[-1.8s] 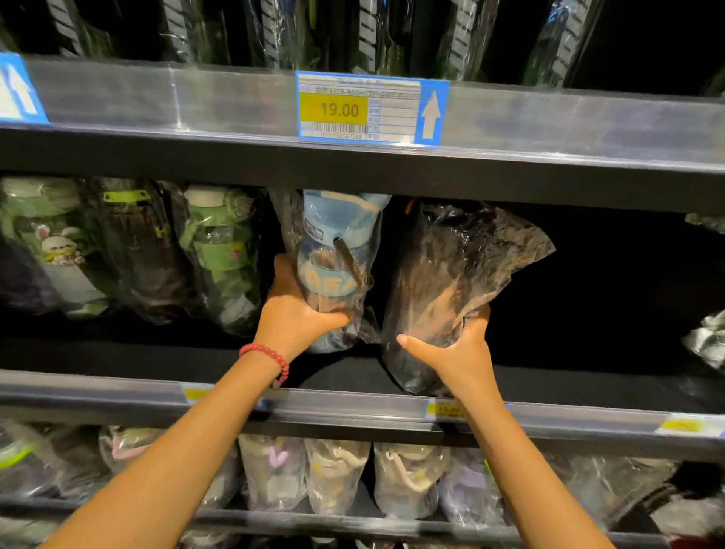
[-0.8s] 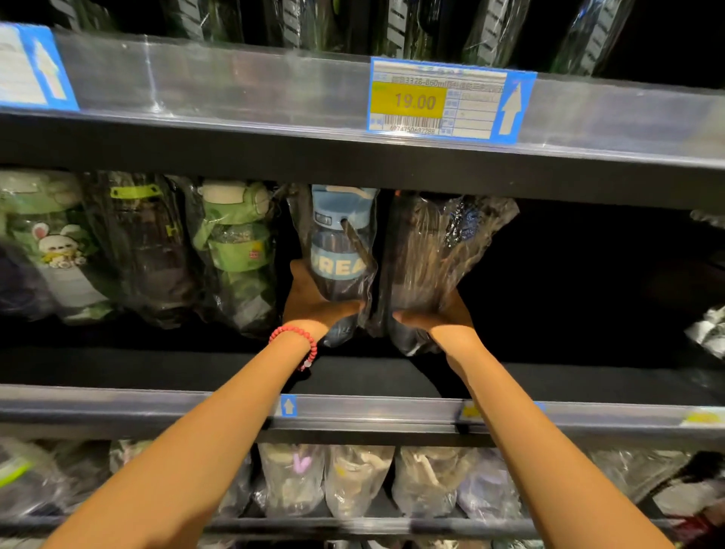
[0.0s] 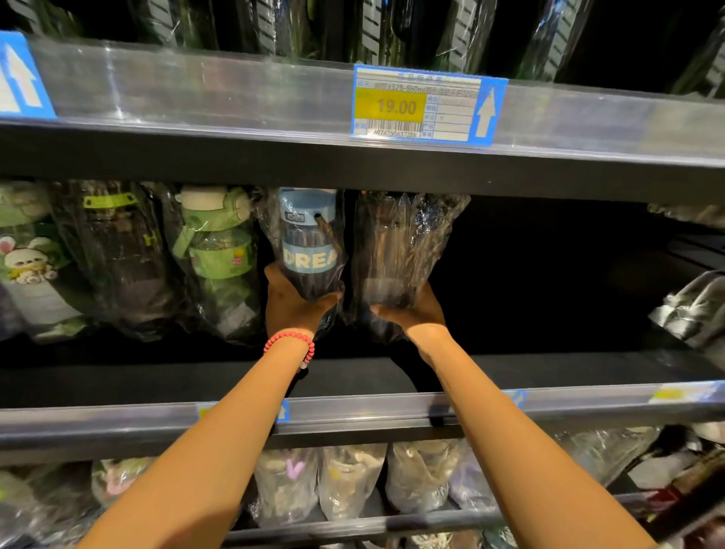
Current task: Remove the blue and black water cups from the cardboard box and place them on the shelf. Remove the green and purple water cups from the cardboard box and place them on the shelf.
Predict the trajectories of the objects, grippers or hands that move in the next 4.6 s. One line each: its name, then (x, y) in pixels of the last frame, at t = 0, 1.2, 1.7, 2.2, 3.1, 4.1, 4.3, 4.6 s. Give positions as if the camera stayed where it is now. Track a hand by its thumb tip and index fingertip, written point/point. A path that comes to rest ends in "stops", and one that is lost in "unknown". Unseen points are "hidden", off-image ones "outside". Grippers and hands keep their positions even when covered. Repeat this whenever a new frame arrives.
black translucent water bottle: (393, 264) (366, 307) stops
left hand: (334, 292)/(288, 266) outside unknown
right hand: (371, 304)/(396, 270) outside outside unknown

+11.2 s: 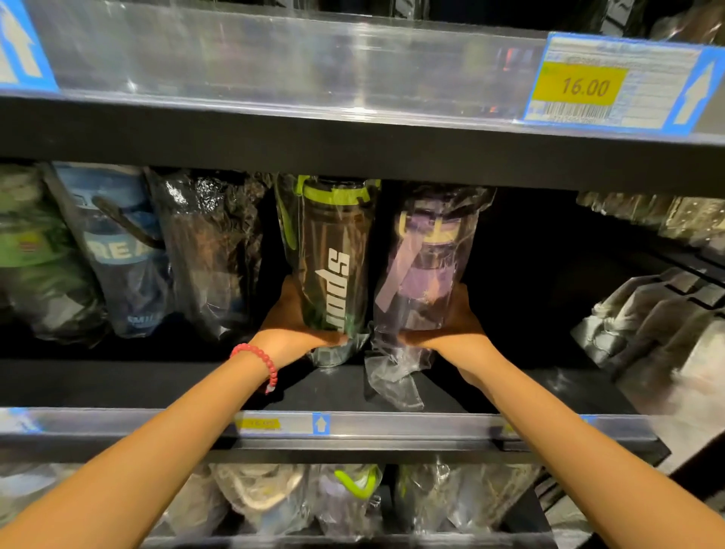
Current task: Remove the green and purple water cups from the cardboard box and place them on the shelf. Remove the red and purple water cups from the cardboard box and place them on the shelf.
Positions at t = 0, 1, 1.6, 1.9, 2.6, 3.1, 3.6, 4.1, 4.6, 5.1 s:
green and black sport bottle: (334, 269) (325, 244) (335, 251) stops
purple water bottle with strap: (424, 281) (404, 260) (391, 273) stops
left hand: (345, 336)/(302, 272) (335, 326)/(303, 274) outside outside unknown
right hand: (394, 333)/(427, 292) (393, 307)/(430, 268) outside outside unknown

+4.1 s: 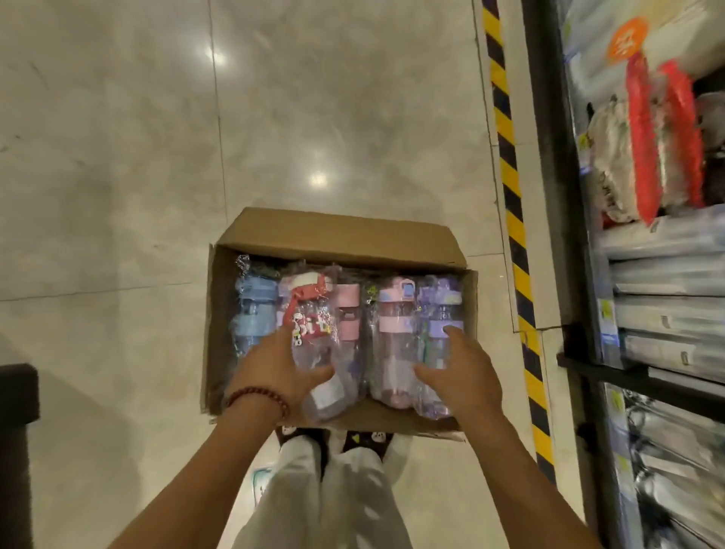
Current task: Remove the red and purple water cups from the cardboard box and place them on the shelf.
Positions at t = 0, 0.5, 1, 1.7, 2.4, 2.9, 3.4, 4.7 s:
red-lidded clear rabbit bottle: (314, 340) (314, 333) (324, 350) hidden hidden hidden hidden hidden
purple 'Hi' water bottle: (439, 343) (433, 344) (422, 358) outside hidden hidden hidden hidden
left hand: (336, 365)/(298, 325) (341, 352)/(293, 328) (346, 375)/(307, 335) unknown
right hand: (411, 360)/(441, 328) (408, 347)/(454, 340) (402, 359)/(437, 356) unknown

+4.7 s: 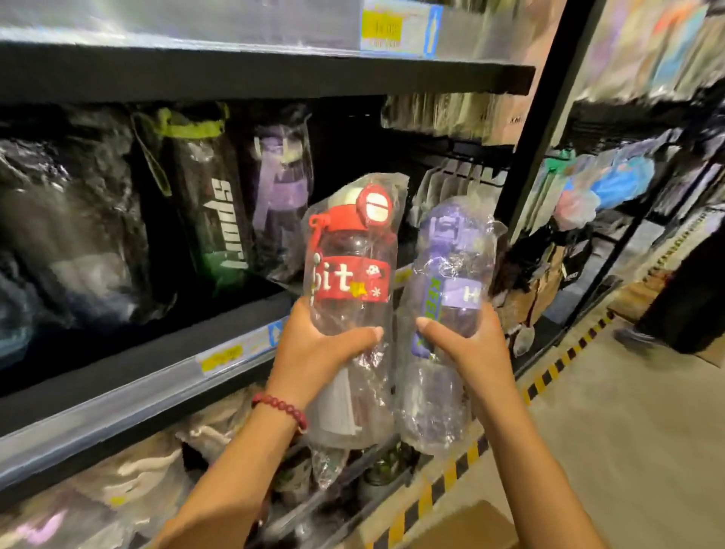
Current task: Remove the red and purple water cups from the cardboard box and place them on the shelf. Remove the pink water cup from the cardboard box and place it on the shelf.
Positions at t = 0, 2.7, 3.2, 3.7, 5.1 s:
red-lidded clear rabbit bottle: (351, 311) hidden hidden (337, 175) hidden
purple 'Hi' water bottle: (444, 323) (400, 185) (390, 176) (394, 169) hidden
right hand: (418, 321)/(442, 295) (395, 225)/(406, 190) (380, 212)/(398, 186) (386, 214)/(399, 183) unknown

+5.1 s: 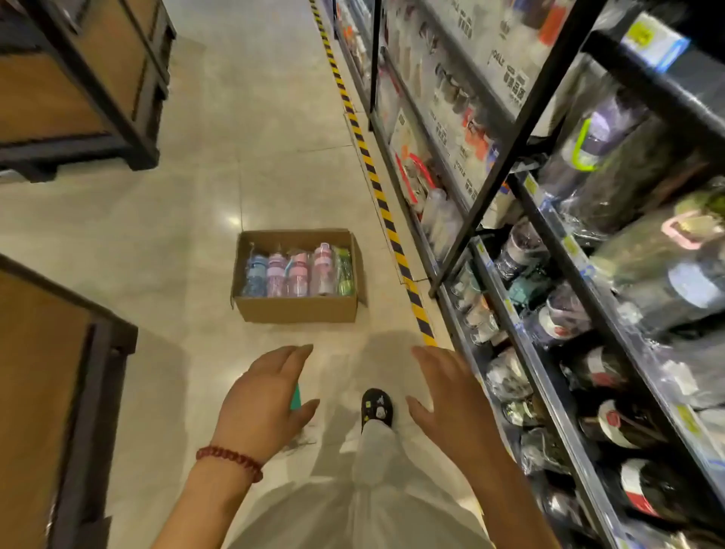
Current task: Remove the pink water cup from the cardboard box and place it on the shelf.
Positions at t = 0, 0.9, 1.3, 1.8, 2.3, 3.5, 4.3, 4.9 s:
pink bottle with blue handle: (298, 275) (298, 275) (298, 275) (298, 275) (299, 276) (237, 96) outside outside
pink bottle with blue latch: (324, 271) (324, 271) (324, 271) (324, 271) (324, 271) (298, 109) outside (444, 31)
left hand: (323, 396)/(313, 336) (266, 235)/(254, 208) (243, 192)/(238, 181) (288, 259)/(280, 254) (311, 279)/(300, 274) (254, 103)/(248, 96) outside outside
right hand: (403, 386)/(409, 337) (313, 214)/(310, 188) (264, 201)/(268, 184) (309, 257)/(315, 250) (310, 274)/(333, 262) (280, 115)/(307, 100) outside (401, 27)/outside

